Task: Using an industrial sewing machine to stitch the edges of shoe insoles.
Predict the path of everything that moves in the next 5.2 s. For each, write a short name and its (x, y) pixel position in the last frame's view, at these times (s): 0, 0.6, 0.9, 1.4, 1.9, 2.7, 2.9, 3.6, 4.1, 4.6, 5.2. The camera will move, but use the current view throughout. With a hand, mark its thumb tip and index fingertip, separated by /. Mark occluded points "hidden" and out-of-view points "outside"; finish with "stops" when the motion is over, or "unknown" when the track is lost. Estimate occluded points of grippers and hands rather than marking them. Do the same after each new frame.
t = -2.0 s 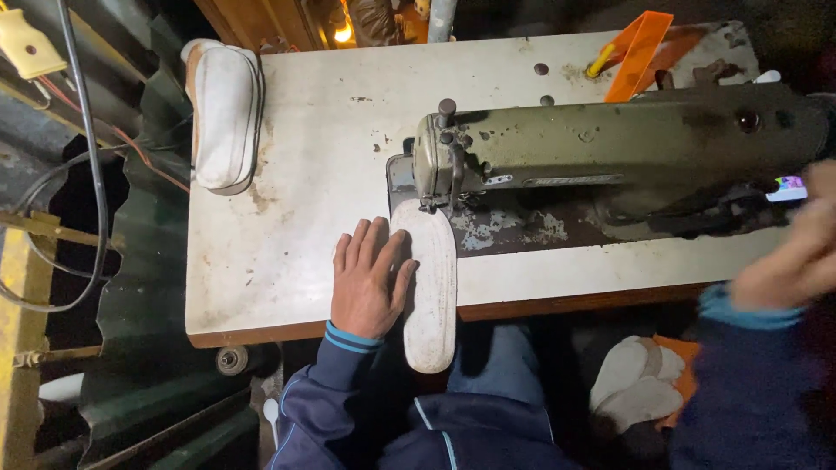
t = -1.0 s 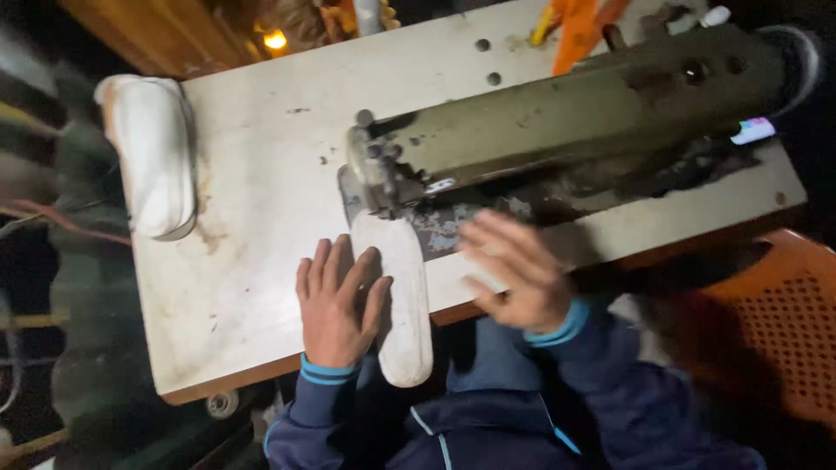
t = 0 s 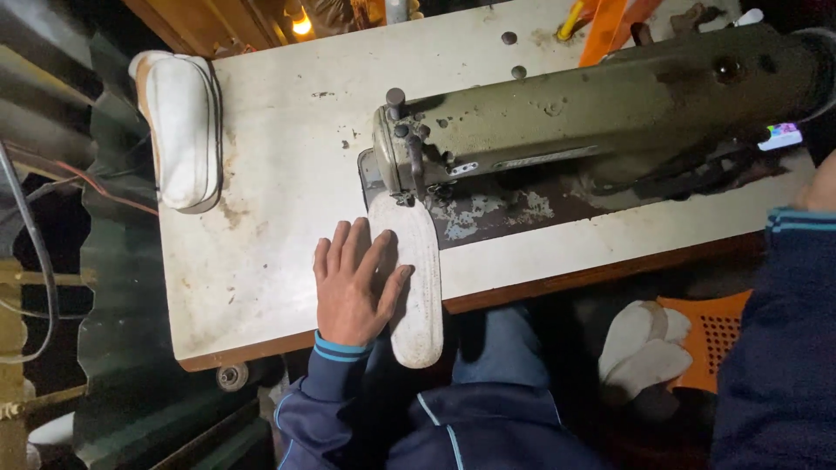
white shoe insole: (411, 278) (413, 270) (410, 263) (409, 255) (407, 247) (407, 238) (406, 236) (408, 228) (406, 222) (406, 216) (404, 215)
left hand: (409, 270)/(389, 235) (405, 266)/(386, 235) (403, 264)/(385, 234) (400, 263)/(383, 235) (402, 264)/(386, 235) (418, 330)/(393, 270) (418, 324)/(393, 269) (423, 309)/(399, 258) (425, 294)/(400, 249) (419, 283)/(398, 242) (417, 276)/(395, 238)
right hand: (833, 152)/outside (451, 273)/(444, 245) (440, 266)/(436, 235) (435, 258)/(436, 228) (432, 250)/(434, 222) (438, 251)/(438, 229) stops

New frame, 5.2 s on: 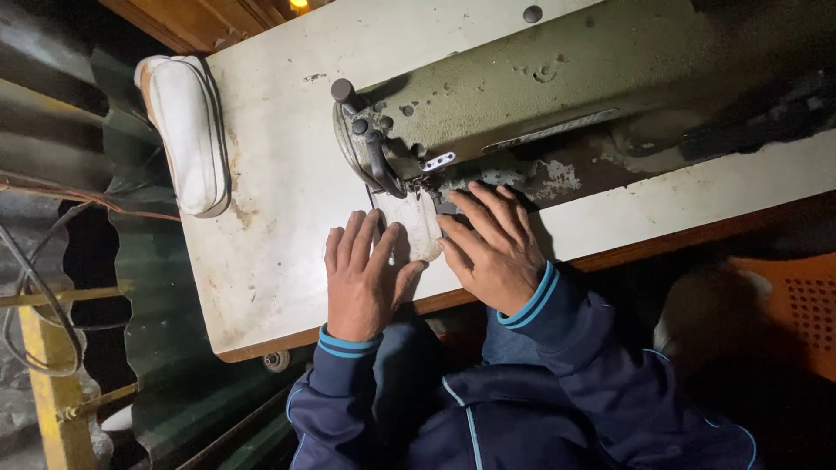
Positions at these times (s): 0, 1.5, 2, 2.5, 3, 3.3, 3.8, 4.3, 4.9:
white shoe insole: (402, 202) (384, 151) (371, 155) (340, 200) (380, 253) (416, 251) (426, 242) (420, 236) (416, 228)
left hand: (424, 265)/(398, 226) (375, 179)/(366, 147) (362, 188)/(353, 164) (365, 239)/(351, 215) (416, 293)/(394, 270) (447, 302)/(441, 280) (471, 331)/(446, 289) (453, 319)/(434, 281) (452, 314)/(419, 264)
right hand: (439, 238)/(438, 219) (433, 238)/(433, 215) (438, 234)/(442, 209) (440, 233)/(446, 207) (443, 237)/(445, 210) (448, 234)/(445, 212) (454, 229)/(447, 212) (451, 232)/(446, 215) (448, 234)/(445, 215)

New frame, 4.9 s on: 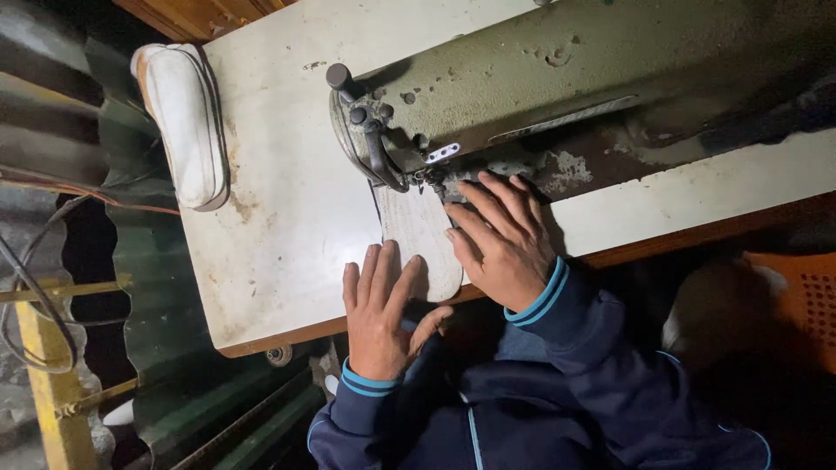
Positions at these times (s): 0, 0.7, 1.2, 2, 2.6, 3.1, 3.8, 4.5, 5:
white shoe insole: (417, 222) (412, 214) (413, 210) (412, 205) (411, 201) (411, 192) (406, 152) (391, 137) (372, 152)
left hand: (454, 311)/(419, 259) (443, 297)/(403, 238) (440, 288)/(402, 232) (433, 280)/(397, 220) (428, 275)/(390, 216) (420, 261)/(384, 205) (421, 241)/(378, 184) (406, 228)/(380, 175) (402, 236)/(374, 193)
right hand: (449, 229)/(447, 208) (447, 235)/(441, 216) (450, 232)/(446, 209) (454, 232)/(456, 207) (459, 229)/(457, 209) (455, 226)/(455, 201) (448, 227)/(446, 193) stops

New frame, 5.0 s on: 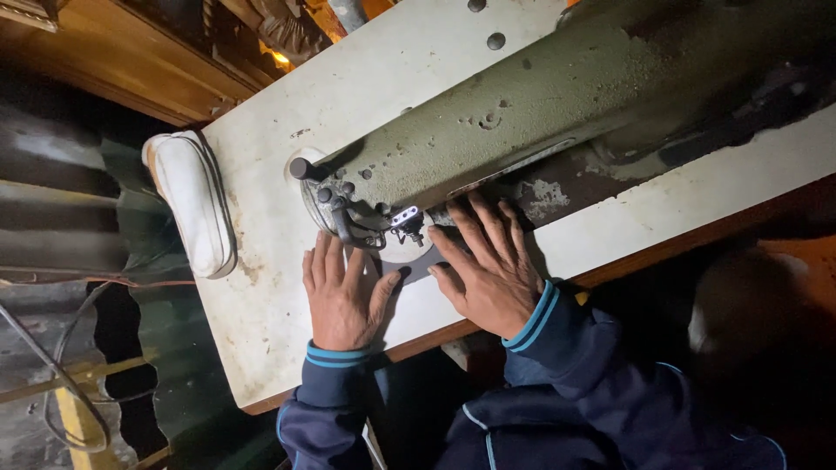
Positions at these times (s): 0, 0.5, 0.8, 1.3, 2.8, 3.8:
white shoe insole: (357, 206) (348, 250) (362, 280) (397, 281) (408, 277) (406, 265)
left hand: (397, 278)/(366, 241) (418, 299)/(383, 262) (429, 300)/(399, 275) (432, 330)/(398, 294) (457, 356)/(436, 328) (450, 345)/(426, 312)
right hand: (433, 266)/(429, 234) (433, 268)/(432, 235) (440, 265)/(431, 234) (449, 263)/(435, 240) (432, 275)/(431, 248) (429, 281)/(432, 250)

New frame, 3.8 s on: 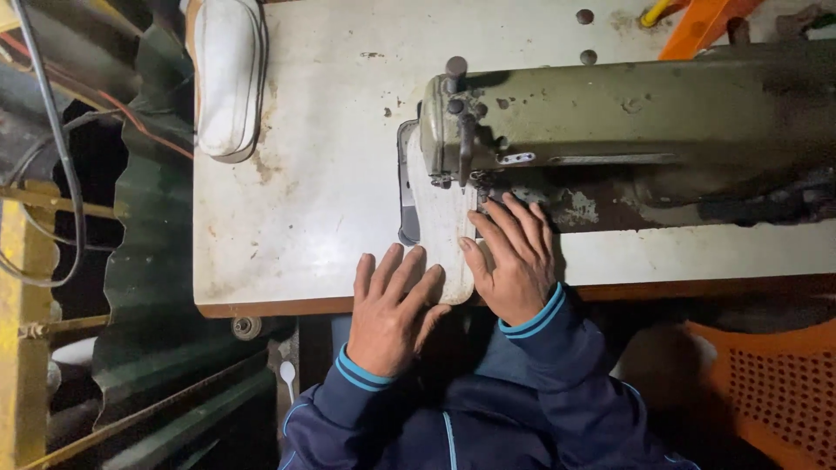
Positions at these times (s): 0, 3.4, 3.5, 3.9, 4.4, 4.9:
white shoe insole: (441, 219) hidden hidden (473, 207) (442, 158) (448, 140)
right hand: (463, 240)/(472, 215) (445, 249)/(476, 196) unknown

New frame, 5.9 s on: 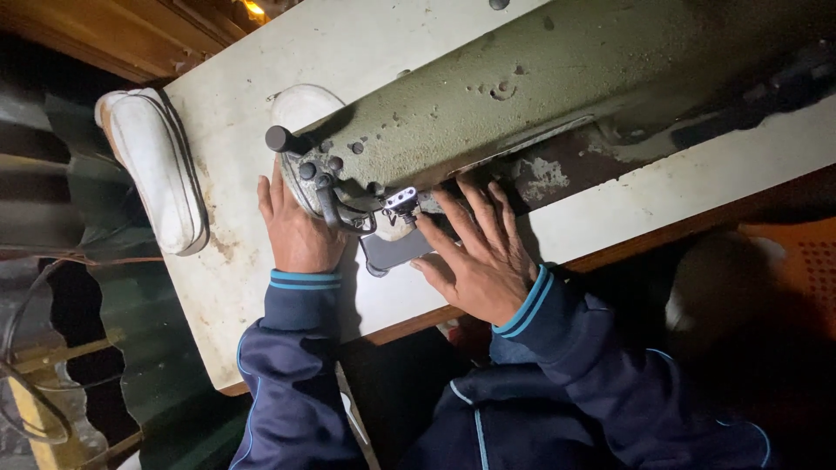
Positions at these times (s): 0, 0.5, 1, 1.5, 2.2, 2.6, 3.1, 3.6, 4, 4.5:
white shoe insole: (350, 162) (326, 210) (353, 261) (400, 279) (407, 270) (410, 268) (410, 263) (408, 257) (405, 254) (403, 250)
left hand: (349, 194)/(316, 160) (345, 232)/(319, 222) (380, 296)/(353, 274) (443, 348)/(411, 313) (456, 354)/(424, 312) (458, 349)/(429, 308) (448, 341)/(426, 307) (441, 337)/(421, 304) (434, 333)/(417, 298) (433, 326)/(416, 292)

